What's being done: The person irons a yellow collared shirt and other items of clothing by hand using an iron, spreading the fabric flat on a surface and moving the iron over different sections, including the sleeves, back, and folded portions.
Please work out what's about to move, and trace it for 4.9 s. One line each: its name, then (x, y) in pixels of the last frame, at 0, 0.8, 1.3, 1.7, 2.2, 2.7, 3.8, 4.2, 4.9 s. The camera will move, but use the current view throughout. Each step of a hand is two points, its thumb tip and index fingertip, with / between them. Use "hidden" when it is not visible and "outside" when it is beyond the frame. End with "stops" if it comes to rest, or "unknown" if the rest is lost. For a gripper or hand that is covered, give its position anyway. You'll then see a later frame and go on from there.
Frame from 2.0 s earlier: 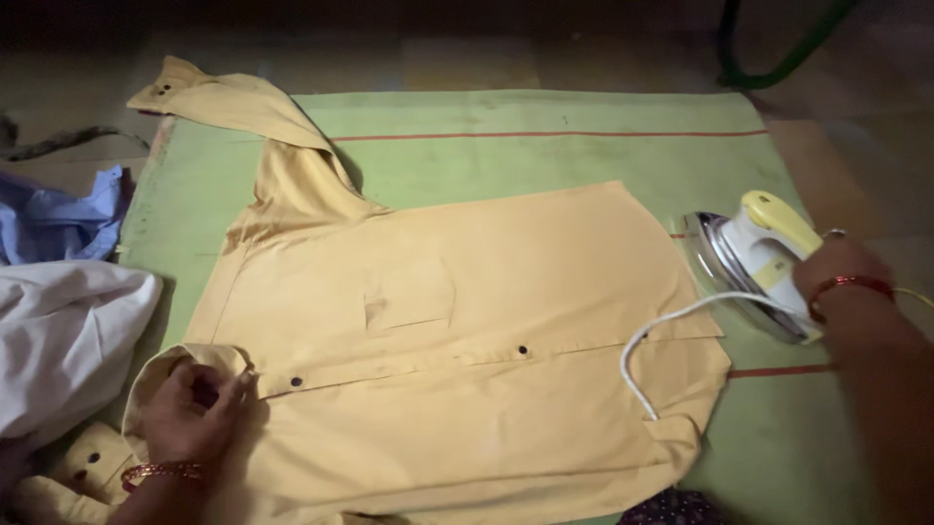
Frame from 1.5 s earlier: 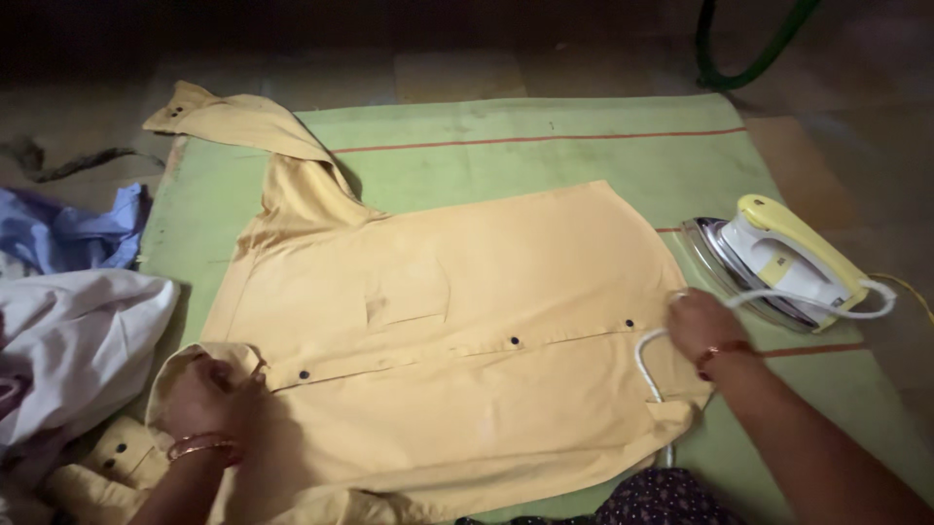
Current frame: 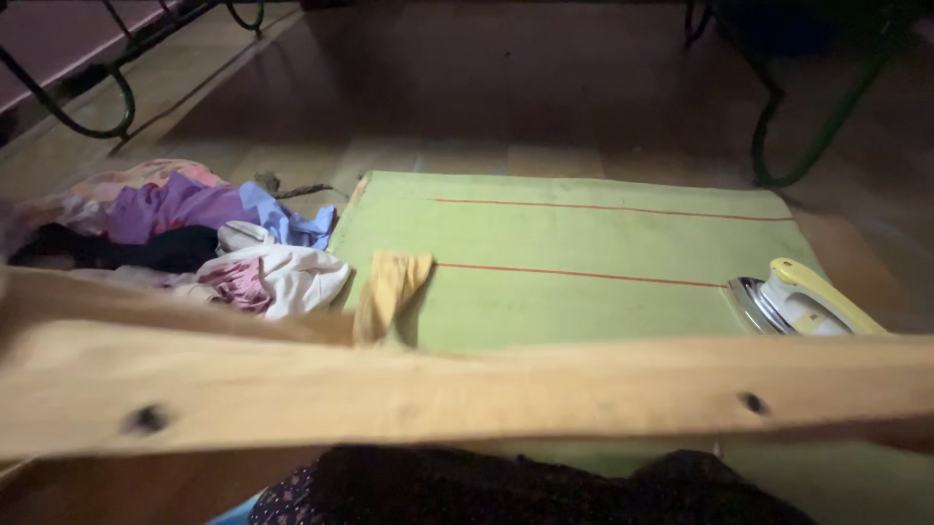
yellow collared shirt: (467, 391) (527, 396) (532, 390) (525, 385) (511, 383) (506, 385) (492, 309) (499, 320) (496, 321)
left hand: (153, 364)/(159, 363) (348, 261)/(350, 270) (350, 392)/(327, 381) (327, 392)/(315, 386) (272, 395)/(279, 389) (292, 474)/(280, 433) (346, 192)/(337, 189) (326, 351)/(311, 341) (320, 370)/(330, 345)
right hand: (817, 320)/(835, 305) (726, 317)/(740, 308) (658, 475)/(668, 458) (674, 455)/(681, 456) (708, 416)/(717, 411) (707, 411)/(717, 412) (673, 225)/(683, 209) (798, 458)/(795, 453) (719, 363)/(723, 374)

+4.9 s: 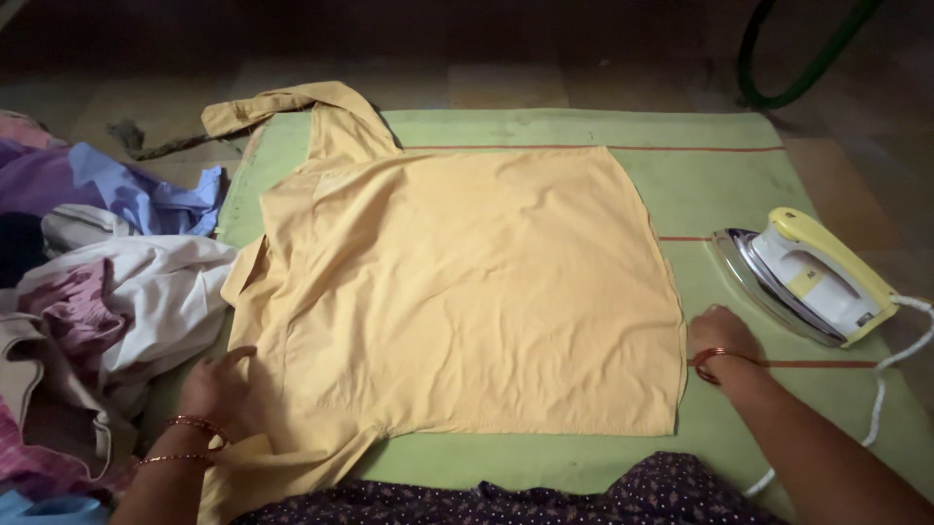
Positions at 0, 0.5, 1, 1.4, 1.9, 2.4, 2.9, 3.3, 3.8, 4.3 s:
yellow collared shirt: (452, 292) (445, 279) (441, 288) (444, 289) (448, 295) (455, 302) (490, 311) (501, 312) (513, 314) (509, 310)
left hand: (243, 384)/(251, 351) (514, 381)/(518, 378) (673, 404)/(669, 379) (682, 436)/(686, 408) (667, 444)/(678, 415) (690, 443)/(700, 427) (539, 411)/(535, 401) (276, 498)/(271, 495) (259, 372)/(235, 365) (323, 187)/(306, 193)
right hand: (702, 322)/(705, 332) (670, 309)/(682, 311) (689, 305)/(689, 308) (675, 300)/(701, 308) (669, 249)/(694, 258) (677, 251)/(689, 255) (647, 346)/(657, 319) (719, 397)/(736, 364) (684, 361)/(716, 334) (619, 181)/(617, 169)

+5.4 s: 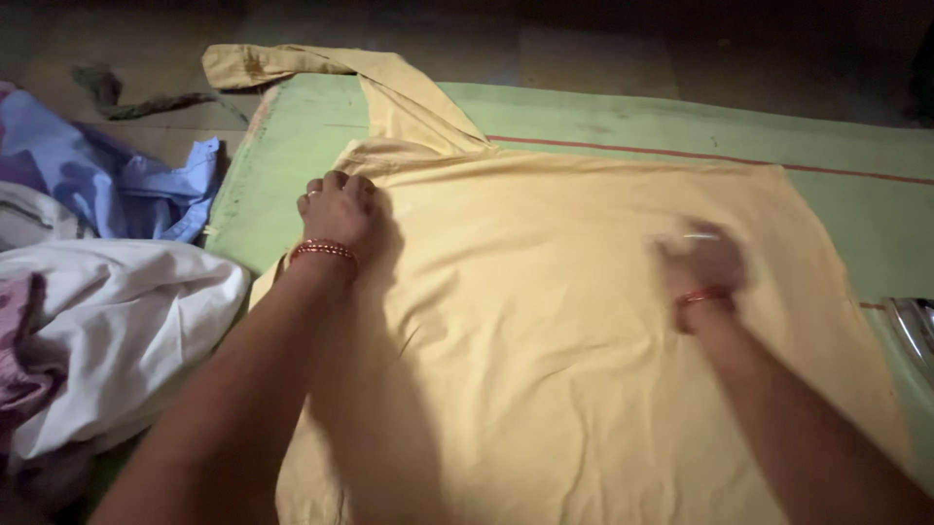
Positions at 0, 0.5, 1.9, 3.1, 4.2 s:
yellow collared shirt: (562, 343) (550, 351) (558, 350) (557, 356) (594, 383)
left hand: (378, 199)/(371, 189) (541, 487)/(544, 478) (438, 255)/(454, 241) outside outside
right hand: (652, 241)/(688, 222) (597, 262)/(621, 229) (517, 278)/(498, 266) outside outside/(619, 524)

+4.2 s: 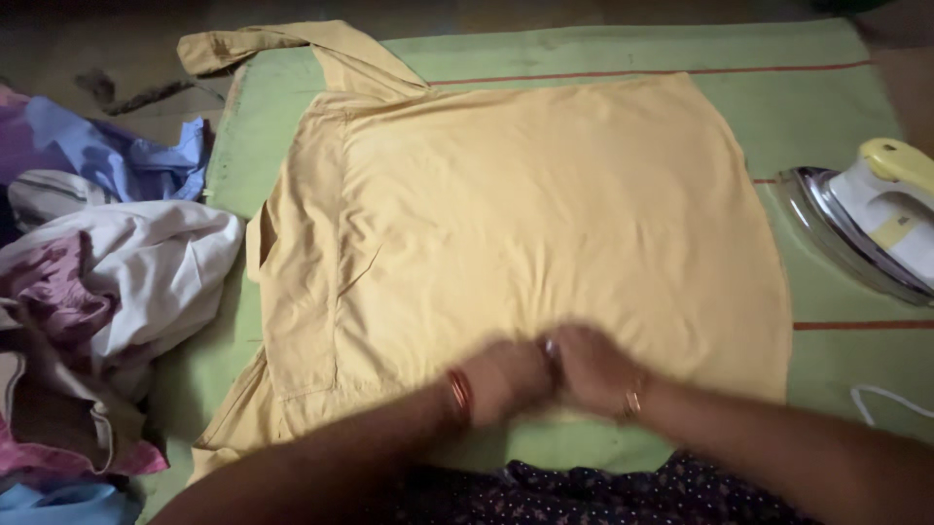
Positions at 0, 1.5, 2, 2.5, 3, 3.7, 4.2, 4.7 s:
yellow collared shirt: (511, 248) (527, 266) (512, 267) (512, 267) (500, 246) (487, 261) (487, 264) (498, 269)
yellow and white electric iron: (868, 222) (868, 222) (868, 222) (844, 232) (715, 323) (647, 363) (518, 376) (392, 369)
left hand: (534, 409)/(527, 404) (250, 419)/(232, 382) (204, 462)/(205, 466) (257, 353)/(231, 338) (298, 349)/(288, 328) (287, 346)/(284, 322) (278, 352)/(282, 323) (278, 353)/(286, 325)
right hand: (561, 366)/(558, 366) (659, 337)/(685, 290) (767, 253)/(796, 225) (853, 225)/(903, 207) (735, 318)/(740, 279) (671, 367)/(669, 326) (535, 374)/(539, 339) (396, 367)/(411, 332)

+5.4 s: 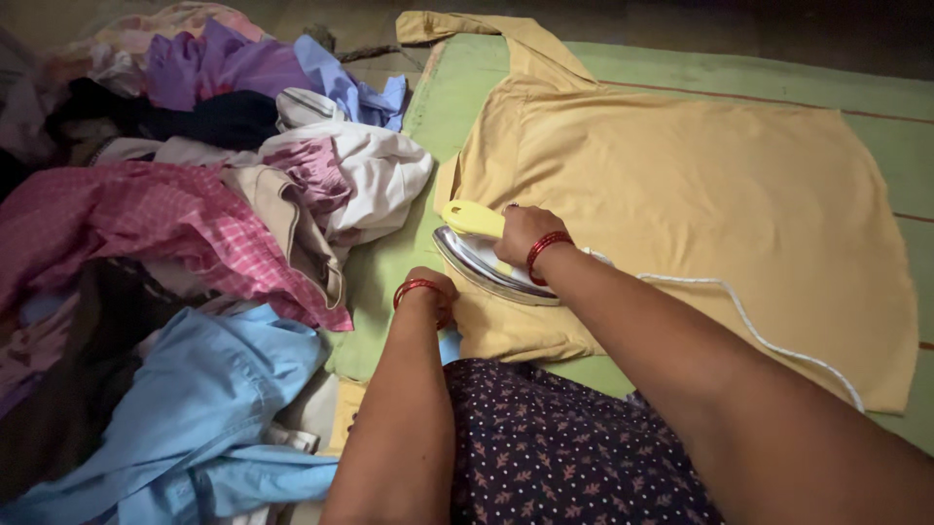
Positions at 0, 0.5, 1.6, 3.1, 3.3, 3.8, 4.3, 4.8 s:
yellow collared shirt: (664, 233) (672, 236) (630, 232) (657, 219) (667, 219) (643, 208) stops
yellow and white electric iron: (493, 252) (506, 268) (857, 332) (545, 210) (538, 213) (517, 221) (711, 252) (875, 301)
left hand: (455, 291)/(447, 297) (442, 313)/(436, 310) (438, 265)/(443, 250) (447, 265)/(445, 232) (449, 266)/(444, 243) (425, 236)/(406, 214) (554, 270)/(535, 225) (557, 260)/(527, 217)
right hand: (504, 243)/(510, 226) (521, 255)/(523, 240) (865, 322)/(900, 307) (549, 213)/(555, 197) (540, 217)/(545, 201) (525, 221)/(524, 209) (718, 255)/(727, 236) (893, 307)/(918, 283)

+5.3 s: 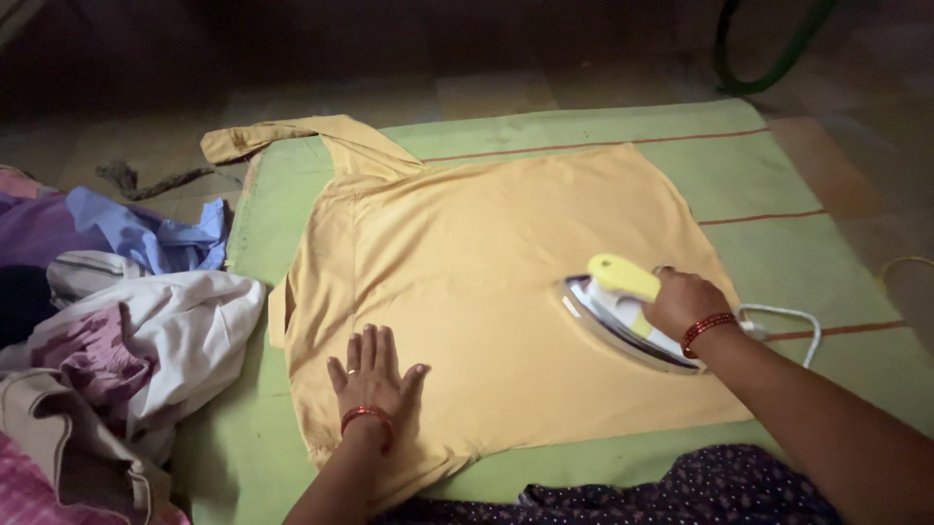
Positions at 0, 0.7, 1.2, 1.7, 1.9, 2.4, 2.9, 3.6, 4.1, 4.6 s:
yellow collared shirt: (504, 299) (504, 299) (504, 299) (504, 299) (504, 299) (504, 299) (504, 299) (504, 316) stops
yellow and white electric iron: (630, 314) (621, 281) (698, 274) (713, 264) (757, 298) (751, 286) (584, 299) (447, 265) (452, 287) (439, 292)
left hand: (422, 366)/(381, 327) (426, 366)/(386, 326) (423, 367)/(382, 327) (418, 366)/(371, 326) (408, 356)/(358, 319) (442, 365)/(412, 319) (382, 330)/(358, 287) (329, 255)/(301, 252) (306, 240)/(297, 245) (284, 271)/(264, 255)
right hand: (648, 307)/(657, 279) (632, 267)/(655, 256) (714, 255)/(739, 241) (728, 247)/(748, 249) (765, 278)/(790, 286) (762, 274)/(788, 272) (582, 293)/(596, 268) (460, 251)/(461, 234) (465, 280)/(459, 253) (454, 272)/(456, 256)

